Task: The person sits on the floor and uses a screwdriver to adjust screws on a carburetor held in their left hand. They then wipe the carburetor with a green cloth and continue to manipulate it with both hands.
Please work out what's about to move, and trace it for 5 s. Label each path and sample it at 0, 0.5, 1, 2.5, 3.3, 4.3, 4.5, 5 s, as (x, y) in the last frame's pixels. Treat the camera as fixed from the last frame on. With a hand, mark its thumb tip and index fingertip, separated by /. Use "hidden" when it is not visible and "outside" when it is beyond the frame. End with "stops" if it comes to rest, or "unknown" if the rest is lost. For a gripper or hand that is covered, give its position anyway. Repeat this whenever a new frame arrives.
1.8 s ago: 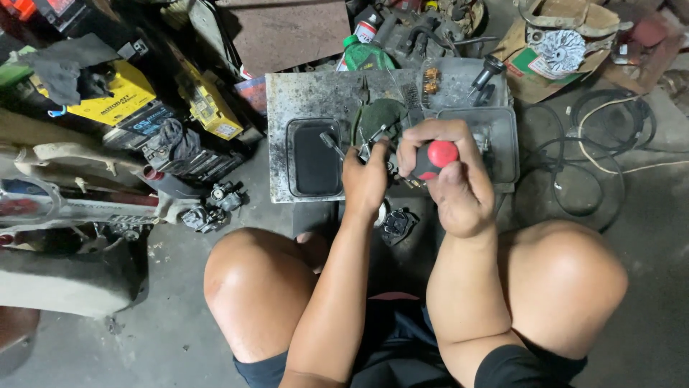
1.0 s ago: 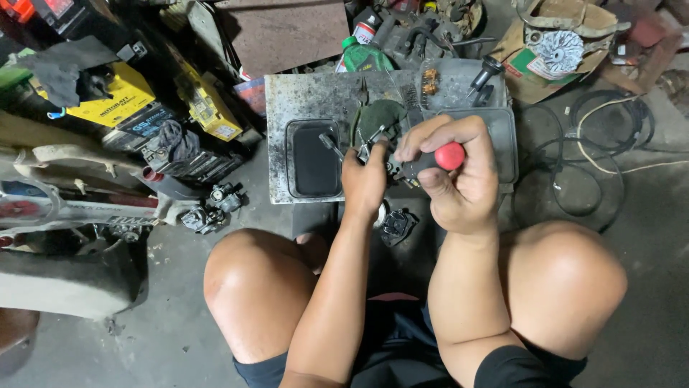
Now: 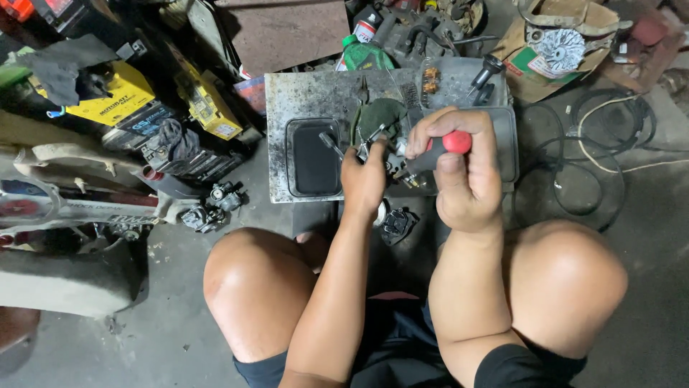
red and black screwdriver: (433, 154) (427, 157) (429, 156) (433, 162) (426, 157) (427, 148) (422, 155) (440, 141)
right hand: (451, 152)/(430, 132) (461, 155)/(427, 137) (457, 163)/(424, 131) (431, 181)/(428, 147) (441, 164)/(418, 141) (429, 149)/(422, 132) (421, 159)/(412, 143) (444, 145)/(437, 126)

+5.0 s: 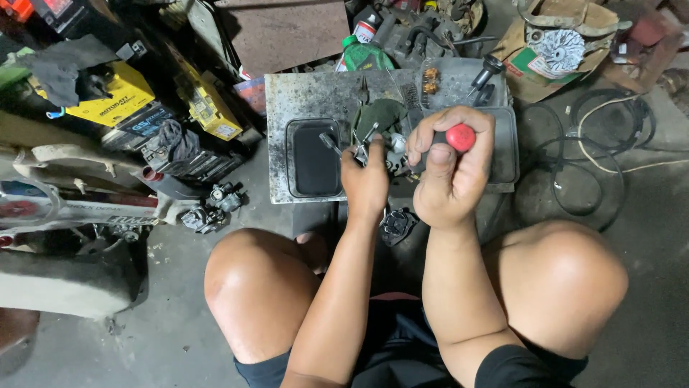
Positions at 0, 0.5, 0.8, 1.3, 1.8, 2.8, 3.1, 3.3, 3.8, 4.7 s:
red and black screwdriver: (440, 142) (442, 145) (428, 148) (437, 144) (444, 144) (399, 130) (425, 119) (462, 90) (470, 103) (444, 118)
silver carburetor: (388, 154) (385, 152) (383, 152) (385, 152) (385, 152) (365, 145) (370, 144) (372, 144) (376, 142) (386, 145)
left hand: (380, 136)/(363, 149) (374, 133)/(357, 148) (375, 133)/(358, 147) (376, 135)/(359, 146) (374, 135)/(359, 147) (356, 130)/(340, 144) (358, 131)/(342, 145) (357, 131)/(342, 145) (356, 135)/(344, 148) (366, 130)/(350, 148)
right hand: (444, 146)/(437, 127) (447, 144)/(442, 125) (428, 152)/(420, 134) (439, 148)/(433, 129) (449, 143)/(445, 123) (370, 146)/(365, 138) (404, 133)/(393, 123) (452, 110)/(444, 94) (468, 119)/(471, 111) (439, 134)/(448, 128)

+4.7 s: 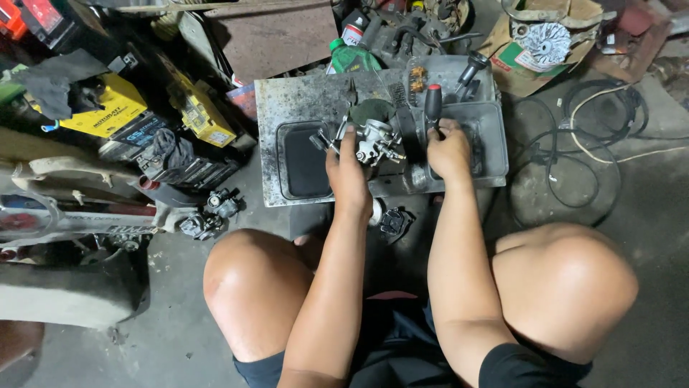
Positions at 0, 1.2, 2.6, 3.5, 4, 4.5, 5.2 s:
silver carburetor: (374, 143) (386, 141) (388, 128) (402, 130) (395, 129) stops
left hand: (352, 130)/(340, 148) (361, 122)/(384, 127) (354, 126)/(346, 95) (337, 130)/(346, 126) (339, 135)/(335, 108) (388, 145)/(339, 97) (383, 152)/(342, 99)
right hand: (429, 131)/(438, 125) (386, 141)/(391, 111) (400, 134)/(406, 82) (418, 117)/(415, 92) (418, 116)/(414, 88) (420, 115)/(418, 85) (406, 121)/(410, 89)

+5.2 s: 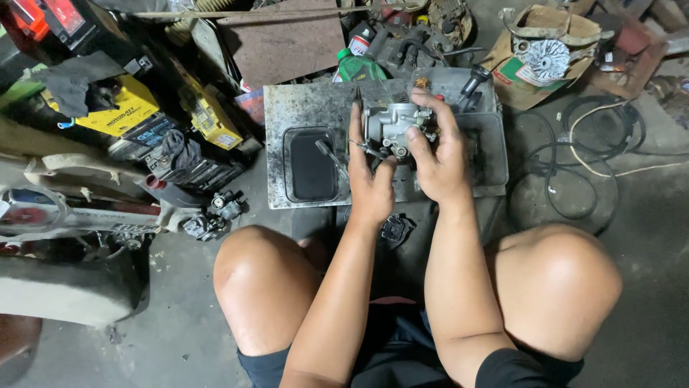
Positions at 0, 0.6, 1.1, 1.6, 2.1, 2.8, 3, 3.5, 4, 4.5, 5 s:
silver carburetor: (398, 131) (398, 150) (395, 172) (400, 173) (409, 178) (416, 164) (410, 175) (396, 164) (326, 143) (302, 145) (296, 144)
dark green cloth: (371, 133) (371, 133) (371, 133) (371, 133) (371, 133) (371, 133) (371, 133) (371, 133) (371, 133) (360, 138) (332, 121)
left hand: (388, 155)/(350, 104) (380, 139)/(360, 104) (408, 178)/(368, 114) (406, 172)/(381, 118) (324, 125)/(337, 122) (347, 130)/(373, 128) (363, 126)/(395, 128) (382, 140)/(393, 137) (279, 121)/(321, 112) (256, 136)/(303, 111) (251, 137)/(297, 111)
right hand: (411, 126)/(415, 96) (425, 132)/(407, 105) (400, 149)/(384, 135) (406, 150)/(393, 138) (434, 156)/(391, 131) (459, 145)/(424, 113) (443, 151)/(412, 129) (440, 118)/(408, 102) (396, 133)/(397, 131) (387, 145)/(393, 144) (380, 118)/(383, 113)

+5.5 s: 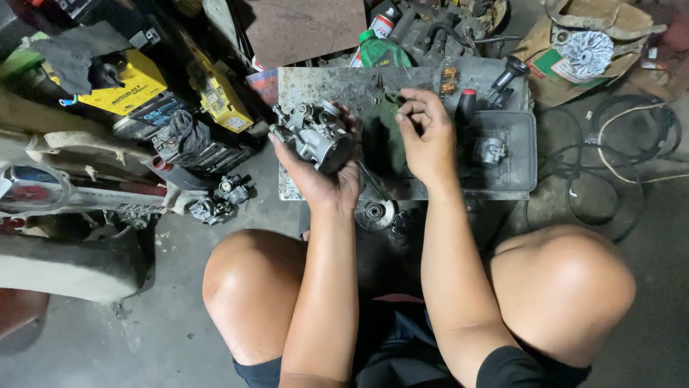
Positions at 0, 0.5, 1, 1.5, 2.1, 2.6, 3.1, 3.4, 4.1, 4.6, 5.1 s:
silver carburetor: (317, 136) (328, 132) (340, 127) (349, 123) (356, 121) (354, 122) (344, 125) stops
dark green cloth: (385, 133) (402, 130) (426, 130) (442, 124) (431, 120) (432, 120) (436, 154) (464, 158) (425, 128) (428, 131) (472, 149)
left hand: (269, 129)/(319, 107) (280, 121)/(321, 114) (296, 116)/(329, 111) (311, 112)/(352, 108) (333, 117)/(340, 118) (329, 113)/(339, 114) (310, 116)/(334, 117) (306, 109)/(335, 114) (313, 119)/(347, 117) (300, 123)/(347, 119) (312, 119)/(346, 112)
right hand: (401, 115)/(405, 90) (397, 141)/(402, 118) (406, 127)/(409, 113) (370, 151)/(381, 134) (373, 160)/(374, 144) (374, 159)/(376, 142) (393, 140)/(396, 138) (409, 138)/(418, 138) (375, 154)/(376, 152) (380, 159)/(377, 158) (397, 138)/(393, 151)

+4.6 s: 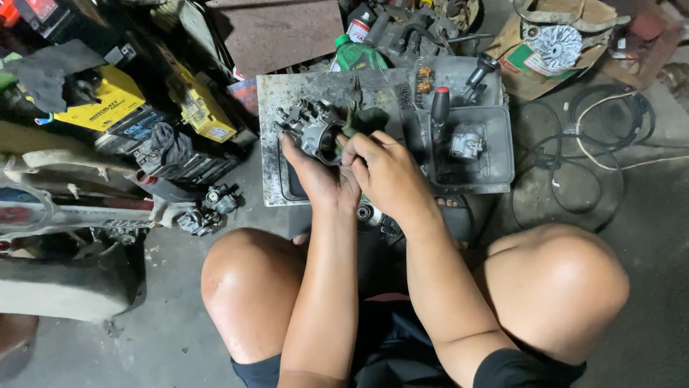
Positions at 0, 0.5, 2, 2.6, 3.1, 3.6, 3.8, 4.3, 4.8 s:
silver carburetor: (317, 130) (319, 131) (325, 126) (324, 130) (325, 127) (329, 127) (327, 128) (318, 132) (345, 125)
dark green cloth: (364, 126) (366, 137) (357, 133) (365, 131) (361, 130) (367, 123) (364, 130) (375, 144) (379, 141)
left hand: (276, 128)/(323, 122) (287, 124)/(321, 115) (290, 125)/(329, 120) (291, 118)/(330, 115) (289, 120)/(326, 118) (299, 118)/(325, 118) (289, 119)/(321, 116) (284, 131)/(322, 112) (302, 123)/(334, 114)
right hand: (356, 160)/(353, 159) (369, 138)/(365, 151) (354, 143)/(369, 163) (364, 158)/(362, 163) (356, 153)/(361, 163) (364, 155)/(361, 159) (373, 140)/(374, 155) (387, 143)/(383, 127) (367, 148)/(387, 97)

